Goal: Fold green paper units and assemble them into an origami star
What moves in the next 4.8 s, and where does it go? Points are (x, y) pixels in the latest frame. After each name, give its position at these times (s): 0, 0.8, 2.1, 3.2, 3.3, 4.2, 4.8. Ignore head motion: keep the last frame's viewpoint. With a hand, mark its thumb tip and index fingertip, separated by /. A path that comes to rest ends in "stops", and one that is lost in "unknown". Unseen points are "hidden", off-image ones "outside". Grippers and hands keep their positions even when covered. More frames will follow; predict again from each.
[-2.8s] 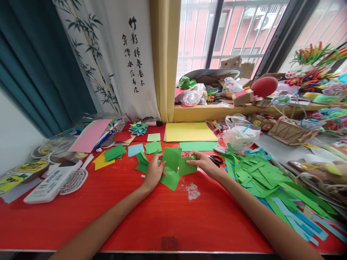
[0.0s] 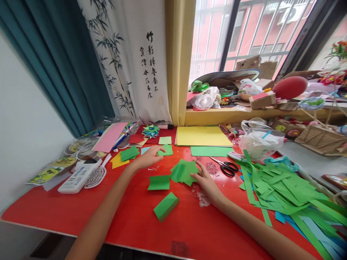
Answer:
stack of green paper squares: (185, 172) (187, 167) (196, 163) (193, 167) (193, 169) (193, 168) (193, 164)
pale green paper square: (165, 140) (167, 139) (158, 167) stops
green paper square: (167, 149) (167, 149) (167, 149) (171, 152) (178, 157) (193, 167) (193, 166)
left hand: (161, 157)/(166, 154) (166, 143)/(166, 136) (155, 158)/(159, 155) (167, 149)/(166, 151) (175, 153)/(171, 154) unknown
right hand: (192, 172)/(195, 159) (194, 167)/(195, 156) (205, 162)/(206, 155) (200, 164)/(199, 160) stops

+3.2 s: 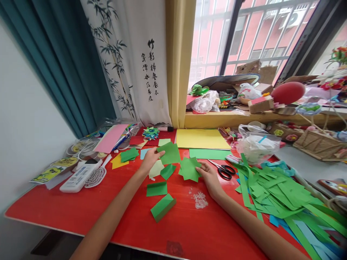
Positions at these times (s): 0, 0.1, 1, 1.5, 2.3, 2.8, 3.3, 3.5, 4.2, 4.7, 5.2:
stack of green paper squares: (190, 169) (189, 171) (190, 170) (190, 165) (191, 166) (189, 171) (190, 180) stops
creased green paper: (168, 171) (168, 171) (168, 171) (168, 171) (168, 171) (168, 171) (179, 164) (193, 167) (197, 162) (192, 165) (191, 165)
creased green paper: (157, 189) (157, 189) (157, 189) (157, 189) (157, 189) (157, 189) (157, 189) (158, 185) (163, 171) (189, 165) (188, 167)
pale green paper square: (164, 142) (164, 142) (164, 142) (164, 140) (157, 155) (151, 170) stops
green paper square: (169, 153) (177, 159) (190, 169) (191, 167) (191, 167) (189, 168) hidden hidden hidden hidden hidden
left hand: (166, 151)/(165, 152) (173, 155)/(170, 155) unknown
right hand: (197, 166)/(196, 162) (197, 166)/(196, 162) (196, 166)/(196, 163) (196, 164)/(198, 162) (197, 164)/(197, 161) (197, 167)/(196, 162) (193, 171)/(194, 159) (194, 169)/(189, 169) (202, 164)/(205, 165) (197, 166)/(190, 164) (195, 168)/(192, 169)

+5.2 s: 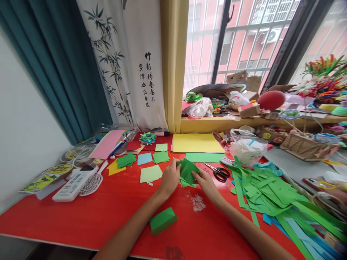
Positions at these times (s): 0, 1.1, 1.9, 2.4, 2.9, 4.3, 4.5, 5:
creased green paper: (188, 170) (190, 172) (202, 164) (204, 164) (204, 164) (203, 171) stops
creased green paper: (185, 171) (189, 174) (200, 167) (201, 167) (202, 166) (200, 169) stops
left hand: (181, 166)/(182, 166) (183, 168)/(183, 173) (187, 180)/(188, 171) (185, 179)/(189, 171) (159, 155)/(160, 151) (161, 148)/(160, 150) (159, 141)/(159, 142) (152, 183)/(151, 182)
right hand: (192, 172)/(189, 173) (195, 172)/(190, 169) (204, 166)/(203, 165) (205, 166)/(204, 165) (206, 165)/(205, 165) (202, 164)/(199, 163) (202, 165)/(199, 163) (200, 167)/(198, 164)

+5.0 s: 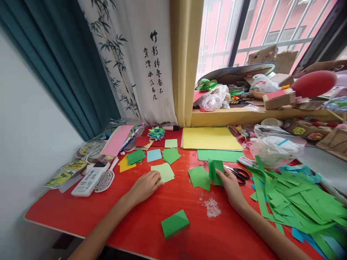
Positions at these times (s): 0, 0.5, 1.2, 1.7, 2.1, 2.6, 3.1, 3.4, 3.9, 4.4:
creased green paper: (216, 171) (215, 173) (211, 174) (216, 172) (204, 176) (205, 181) (206, 186) (208, 182) (224, 173) (207, 183)
creased green paper: (213, 173) (209, 173) (207, 175) (213, 174) (202, 178) (204, 182) (206, 187) (206, 183) (222, 175) (205, 185)
creased green paper: (175, 224) (175, 224) (175, 224) (175, 224) (175, 224) (175, 224) (175, 224) (175, 224) (180, 224) (200, 204)
pale green paper square: (164, 173) (167, 177) (199, 191) (172, 194) stops
left hand: (163, 183)/(162, 181) (167, 178)/(164, 171) (199, 169)/(196, 161) (176, 166)/(179, 161) (198, 179)/(198, 174) (202, 184)/(204, 177) (205, 189)/(207, 186) (194, 199)/(197, 195) (188, 215)/(190, 216) (191, 170)/(192, 171)
right hand: (215, 169)/(212, 165) (216, 173)/(214, 174) (214, 172)/(213, 171) (217, 169)/(217, 166) (206, 177)/(206, 168) (204, 180)/(201, 171) (209, 175)/(199, 170) (207, 175)/(202, 170) (224, 166)/(221, 163) (206, 179)/(202, 173)

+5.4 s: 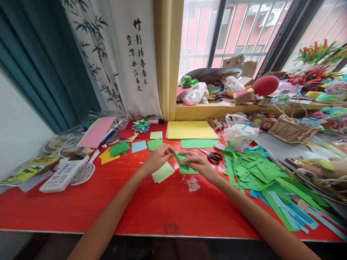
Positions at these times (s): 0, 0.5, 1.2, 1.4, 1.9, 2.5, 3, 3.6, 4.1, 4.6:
creased green paper: (182, 159) (185, 155) (181, 155) (179, 157) (186, 164) (187, 161) (171, 150) (175, 149) stops
creased green paper: (182, 160) (184, 157) (180, 156) (180, 158) (185, 165) (186, 163) (171, 150) (175, 151) stops
creased green paper: (179, 158) (182, 157) (180, 156) (179, 158) (184, 165) (186, 162) (171, 150) (175, 151) stops
left hand: (175, 154)/(176, 155) (178, 160)/(180, 153) (181, 160)/(183, 156) (185, 165)/(184, 155) (183, 173)/(189, 159) (181, 163)/(182, 165) (167, 151)/(167, 154) (166, 152)/(166, 151) (188, 178)/(189, 167) (187, 170)/(186, 154)
right hand: (188, 163)/(181, 165) (188, 158)/(184, 153) (188, 159)/(181, 151) (186, 161)/(181, 150) (186, 166)/(183, 153) (185, 161)/(183, 164) (186, 164)/(183, 153) (194, 157)/(190, 151) (194, 166)/(196, 155) (194, 153)/(197, 159)

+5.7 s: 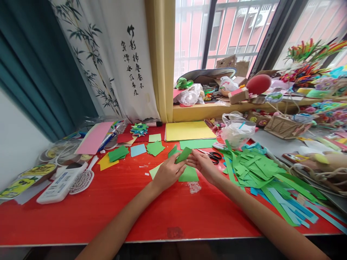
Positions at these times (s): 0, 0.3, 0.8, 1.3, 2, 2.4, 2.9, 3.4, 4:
green paper square: (184, 155) (183, 156) (184, 156) (185, 157) (185, 163) (182, 167) (183, 167) stops
left hand: (185, 168)/(189, 161) (186, 166)/(190, 166) (180, 157)/(183, 159) (184, 163)/(186, 149) (184, 161)/(187, 151) (181, 158)/(182, 160) (182, 158)/(181, 161) (182, 158)/(180, 163) (182, 159)/(180, 164)
right hand: (193, 151)/(187, 155) (191, 153)/(185, 155) (190, 156)/(187, 159) (191, 156)/(185, 157) (190, 157)/(184, 157) (187, 160)/(183, 163) (187, 159)/(184, 164) (187, 160)/(184, 165) (189, 159)/(189, 166)

